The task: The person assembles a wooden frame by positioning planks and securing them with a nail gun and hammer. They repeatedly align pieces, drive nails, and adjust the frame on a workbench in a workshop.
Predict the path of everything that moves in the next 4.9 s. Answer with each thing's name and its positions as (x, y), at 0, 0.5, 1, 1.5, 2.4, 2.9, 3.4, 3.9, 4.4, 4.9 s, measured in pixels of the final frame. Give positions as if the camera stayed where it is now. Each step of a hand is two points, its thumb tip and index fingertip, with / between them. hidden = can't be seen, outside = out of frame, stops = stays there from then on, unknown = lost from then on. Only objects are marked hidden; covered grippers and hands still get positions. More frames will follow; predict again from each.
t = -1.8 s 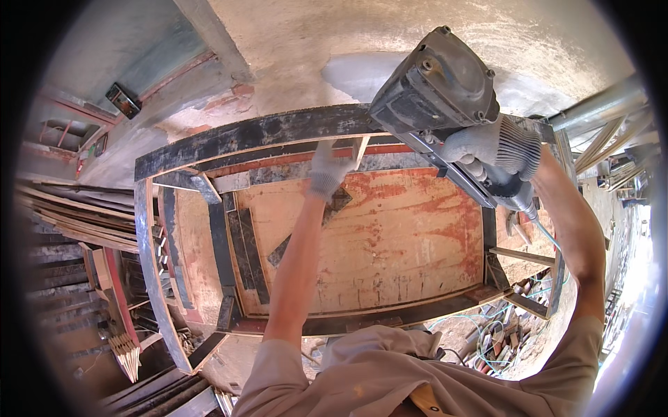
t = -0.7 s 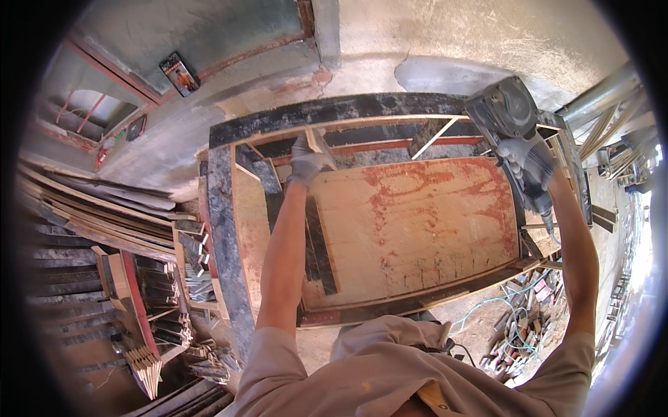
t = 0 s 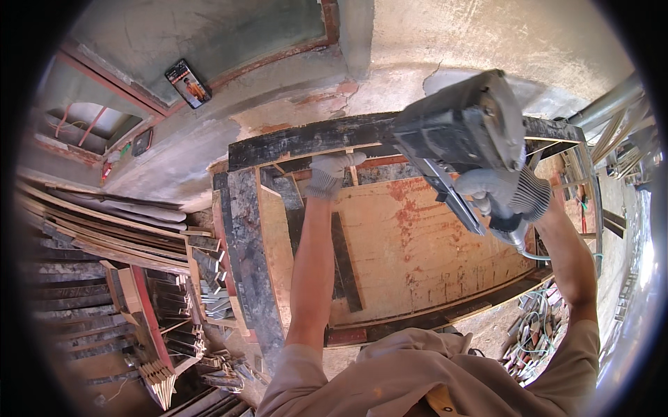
dark gray pneumatic nail gun: (464, 141) (416, 106) (415, 107) (416, 107) (504, 332) (498, 360) (464, 357) (406, 401) (390, 413) (340, 411)
dark plywood plank: (345, 263) (345, 263) (345, 263) (345, 263) (338, 259) (354, 266) (231, 393) (234, 325) (275, 330) (280, 324)
left hand: (363, 157)/(350, 138) (366, 154)/(357, 141) (368, 156)/(355, 136) (367, 153)/(355, 137) (344, 241)/(326, 231) (361, 255)/(339, 247) (189, 225)/(201, 178) (266, 283)/(264, 273) (310, 311)/(312, 308) (319, 321)/(322, 319)
right hand: (459, 184)/(460, 196) (418, 153)/(430, 154) (420, 156)/(426, 156) (426, 159)/(436, 158) (491, 347)/(493, 346) (489, 373)/(492, 369) (452, 367)/(457, 361) (390, 407)/(394, 413) outside outside

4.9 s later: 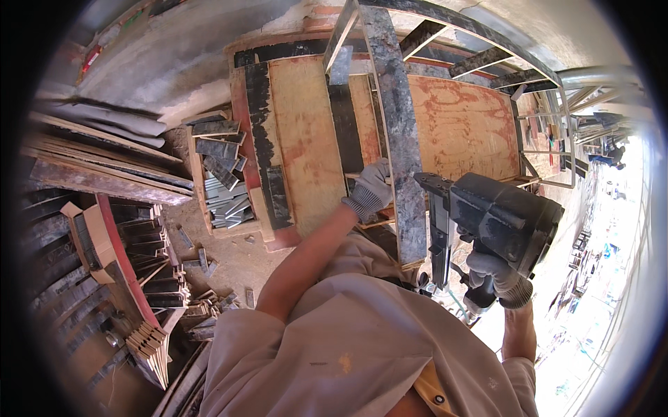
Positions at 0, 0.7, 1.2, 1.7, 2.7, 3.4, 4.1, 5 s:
dark gray pneumatic nail gun: (493, 229) (489, 224) (488, 226) (490, 227) (487, 229) (443, 287) (479, 239) (493, 230)
dark plywood plank: (367, 179) (363, 179) (365, 178) (367, 178) (379, 181) (373, 171) (367, 159) (367, 159)
dark plywood plank: (378, 115) (378, 115) (378, 115) (378, 115) hidden (392, 122) (359, 87) (365, 81)
left hand: (396, 179)/(399, 176) (389, 174)/(388, 180) (393, 176)/(396, 180) (395, 176)/(392, 180) (366, 178)/(382, 167) (408, 156)/(415, 152) (375, 96)/(375, 85) (383, 79)/(384, 65)
right hand: (472, 261)/(473, 254) (468, 265)/(473, 257) (469, 263)/(468, 263) (469, 265)/(467, 253) (472, 266)/(479, 267) (461, 279)/(465, 281) (474, 258)/(478, 257) (486, 248)/(489, 245)

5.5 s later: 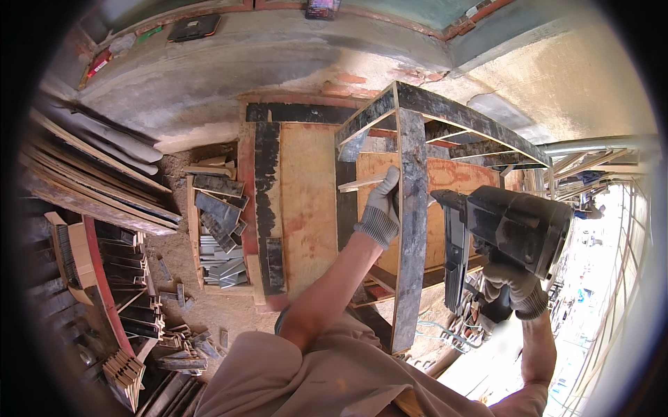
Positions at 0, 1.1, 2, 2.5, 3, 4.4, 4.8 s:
dark gray pneumatic nail gun: (506, 235) (490, 204) (493, 204) (501, 203) (453, 302) (508, 243) (509, 219)
large dark wooden frame: (449, 198) (449, 198) (449, 198) (449, 198) (456, 213) (465, 191) (453, 198)
left hand: (389, 166)/(412, 171) (395, 169)/(408, 173) (379, 168)/(410, 180) (373, 169)/(406, 178) (391, 192)/(388, 179) (467, 264)/(464, 260) (454, 297)/(445, 299)
right hand: (487, 273)/(490, 277) (475, 239)/(479, 242) (480, 240)/(490, 245) (489, 239)/(497, 245) (451, 326)/(451, 324) (506, 250)/(507, 253) (506, 225)/(511, 219)

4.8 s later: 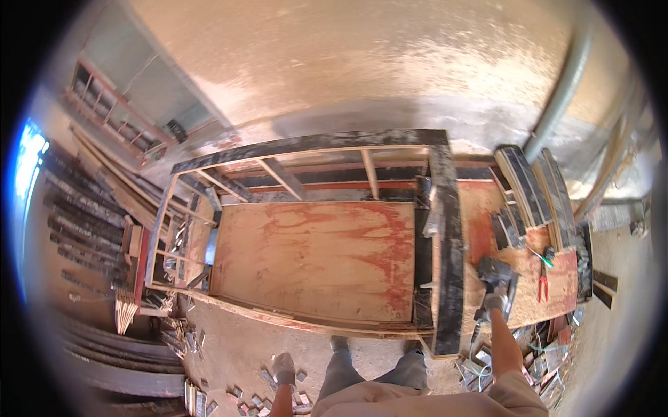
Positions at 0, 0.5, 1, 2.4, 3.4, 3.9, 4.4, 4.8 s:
dark gray pneumatic nail gun: (496, 281) (477, 317) (477, 317) (477, 317) (477, 317) hidden hidden hidden
large dark wooden frame: (313, 242) (293, 243) (296, 235) (315, 315) (350, 259) (345, 287) (339, 279) (348, 269)
claw hammer with wooden handle: (486, 246) (486, 246) hidden hidden (457, 265) (426, 300) (379, 345) (399, 328)
left hand: (288, 353)/(288, 353) (263, 306)/(270, 309) (265, 305)/(273, 303) (241, 331)/(254, 327) (351, 348)/(344, 316) (363, 344)/(361, 327) (368, 321)/(357, 318) (359, 312)/(352, 296)
right hand: (490, 293)/(505, 283) (364, 170)/(370, 155) (253, 139)/(266, 137) (485, 408)/(494, 391) (462, 267)/(467, 262) (467, 324)/(475, 325) (374, 348)/(381, 349) (394, 331)/(394, 337)

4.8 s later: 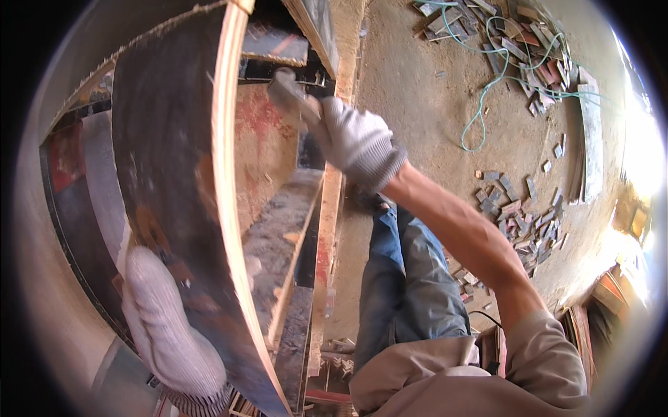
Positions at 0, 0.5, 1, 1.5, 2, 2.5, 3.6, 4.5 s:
large dark wooden frame: (204, 203) (199, 194) (199, 209) (201, 184) (198, 181) (192, 181) stops
claw hammer with wooden handle: (303, 106) (322, 86) (291, 95) (274, 98) (301, 91) (285, 88) (269, 95) (324, 104)
left hand: (134, 258)/(158, 242) (107, 260)/(185, 213) (91, 243)/(189, 194) (110, 268)/(182, 228) (107, 264)/(185, 225) (102, 262)/(183, 233) stops
right hand: (315, 116)/(332, 116) (329, 99)/(343, 103) (300, 104)/(318, 104) (290, 106)/(309, 111) (302, 101)/(315, 107) (274, 100)/(288, 102) (273, 93)/(284, 101) (327, 111)/(344, 118)

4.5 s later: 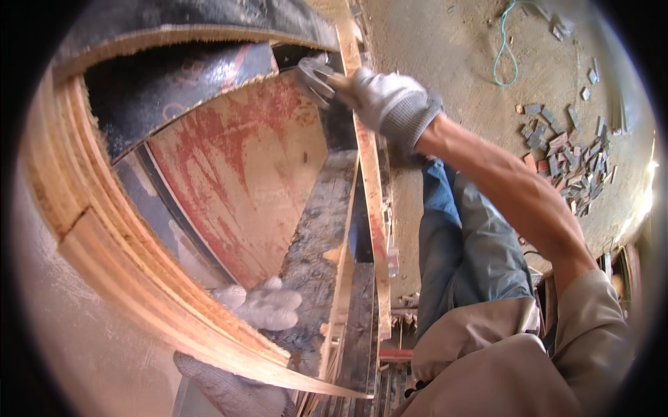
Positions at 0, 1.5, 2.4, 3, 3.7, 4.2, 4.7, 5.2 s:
large dark wooden frame: (219, 208) (145, 231) (296, 232) (306, 220) stops
claw hammer with wooden handle: (332, 83) (207, 19) (207, 19) (207, 19) (207, 19) (207, 19) (207, 19) hidden
small dark plywood brace: hidden hidden (226, 22) (288, 71) (321, 69) (313, 65) (305, 60) (296, 56)
left hand: (161, 359)/(219, 286) (257, 338)/(246, 277) (361, 238)/(359, 249) (330, 79)/(328, 89) (332, 79)/(335, 89) (309, 56)/(315, 80) (324, 56)/(326, 78) (314, 52)/(329, 64)
right hand: (338, 91)/(360, 91) outside (198, 6)/(196, 25) (239, 49)/(231, 59) outside outside outside outside

